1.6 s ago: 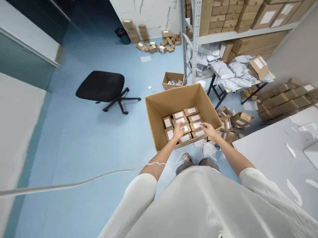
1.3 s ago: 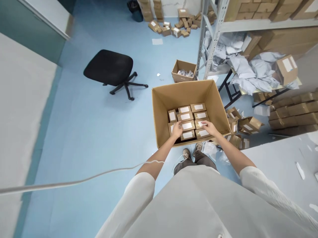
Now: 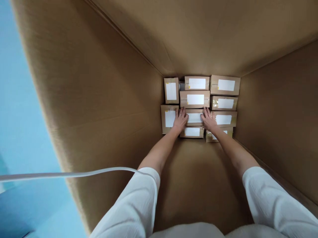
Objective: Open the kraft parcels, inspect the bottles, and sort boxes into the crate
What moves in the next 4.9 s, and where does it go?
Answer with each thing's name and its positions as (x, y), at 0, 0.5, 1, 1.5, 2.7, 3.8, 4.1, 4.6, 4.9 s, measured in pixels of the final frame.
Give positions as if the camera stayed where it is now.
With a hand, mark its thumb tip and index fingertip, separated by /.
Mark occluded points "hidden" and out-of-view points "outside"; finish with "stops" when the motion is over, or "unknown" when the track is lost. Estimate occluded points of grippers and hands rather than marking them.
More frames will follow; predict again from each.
taped kraft parcel with white labels: (195, 118) (195, 117) (201, 105) (235, 101) (251, 153) (262, 185) stops
left hand: (188, 125)/(190, 117) (188, 126)/(191, 118) (190, 123)/(196, 110) (217, 129)/(238, 110) (266, 193)/(278, 193) (210, 130)/(217, 117) (194, 120)/(197, 108) (186, 118)/(187, 106) (186, 115)/(187, 107)
right hand: (203, 126)/(200, 116) (204, 125)/(201, 116) (214, 123)/(212, 109) (248, 147)/(264, 131) (259, 199)/(273, 202) (247, 151)/(250, 140) (230, 138)/(233, 128) (213, 120)/(213, 110) (210, 114)/(209, 105)

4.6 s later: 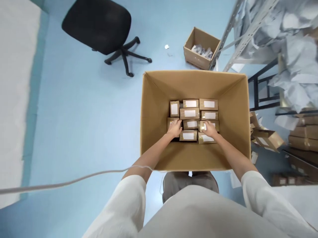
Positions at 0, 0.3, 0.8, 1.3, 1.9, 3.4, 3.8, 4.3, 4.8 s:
wide kraft parcel with white labels: (190, 114) (190, 114) (192, 118) (191, 121) (198, 142) outside outside outside outside
left hand: (180, 128)/(182, 120) (181, 128)/(183, 122) (186, 130)/(188, 124) (183, 132)/(186, 121) (180, 142)/(193, 128) outside outside (217, 168)/(230, 155) (182, 144)/(189, 133)
right hand: (202, 130)/(202, 122) (200, 128)/(199, 121) (197, 126)/(196, 114) (199, 129)/(195, 117) (205, 154)/(208, 132) outside outside (261, 221)/(258, 200) (214, 164)/(214, 152)

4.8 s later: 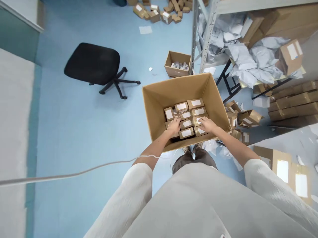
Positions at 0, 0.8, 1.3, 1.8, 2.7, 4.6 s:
small kraft parcel with white labels: (186, 133) (186, 132) (186, 135) (186, 135) (190, 117) (260, 159)
left hand: (179, 126)/(181, 119) (177, 134)/(177, 130) (182, 137)/(183, 135) (182, 139)/(182, 131) (179, 124)/(184, 110) (255, 163)/(259, 151)
right hand: (201, 127)/(198, 121) (192, 136)/(189, 132) (192, 137)/(188, 134) (192, 137)/(188, 133) (198, 123)/(195, 114) (279, 175)/(287, 173)

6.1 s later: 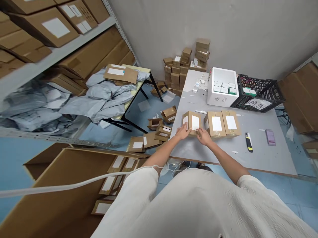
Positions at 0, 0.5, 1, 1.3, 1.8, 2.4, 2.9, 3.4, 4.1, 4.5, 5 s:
taped kraft parcel with white labels: (231, 123) (231, 123) (231, 123) (231, 123) (231, 123) (231, 123) (231, 123) (231, 121) (222, 124) stops
wide kraft parcel with white labels: (215, 124) (215, 124) (214, 124) (214, 122) (206, 122) (200, 124) stops
small kraft parcel with white labels: (192, 123) (185, 125) (183, 122) stops
left hand: (190, 128)/(187, 122) (181, 132)/(179, 124) (197, 133)/(198, 123) (212, 134)/(216, 128) (207, 129)/(204, 122) (193, 133)/(193, 124) (202, 132)/(205, 125) (225, 134)/(228, 129) unknown
right hand: (198, 135)/(196, 130) (188, 139)/(189, 131) (209, 131)/(207, 126) (221, 132)/(221, 127) (211, 130)/(211, 124) (206, 136)/(205, 130) (214, 132)/(215, 126) (228, 129)/(233, 123) (226, 130)/(228, 127) (227, 135)/(226, 130) (221, 123)/(221, 115)

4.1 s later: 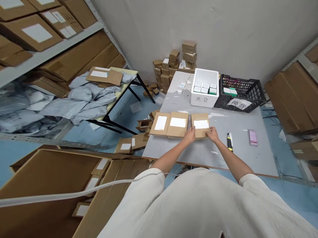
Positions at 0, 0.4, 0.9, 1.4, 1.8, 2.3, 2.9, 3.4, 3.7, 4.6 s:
taped kraft parcel with white labels: (200, 126) (198, 127) (198, 127) (210, 128) (215, 131) (215, 132) (216, 134) (217, 135) (217, 135) (216, 138)
right hand: (207, 132)/(210, 129) (207, 137)/(207, 132) (203, 124)/(203, 117) (216, 131)/(218, 128) (222, 136)/(223, 137) (224, 132)/(226, 126) (226, 133)/(226, 131) (225, 136)/(226, 127) (226, 135)/(227, 128) (224, 138)/(226, 131)

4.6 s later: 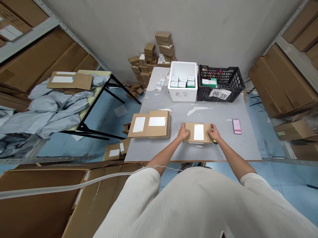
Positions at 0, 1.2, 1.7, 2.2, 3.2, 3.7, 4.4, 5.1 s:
taped kraft parcel with white labels: (198, 133) (206, 125) (201, 122) (195, 121) (204, 121) (198, 119) (190, 120) (200, 126)
right hand: (208, 131)/(210, 124) (217, 128)/(218, 125) (215, 123)/(214, 121) (200, 122)/(204, 118) (209, 124)/(215, 118) (214, 118)/(209, 118) (199, 126)/(204, 122) (213, 128)/(213, 125)

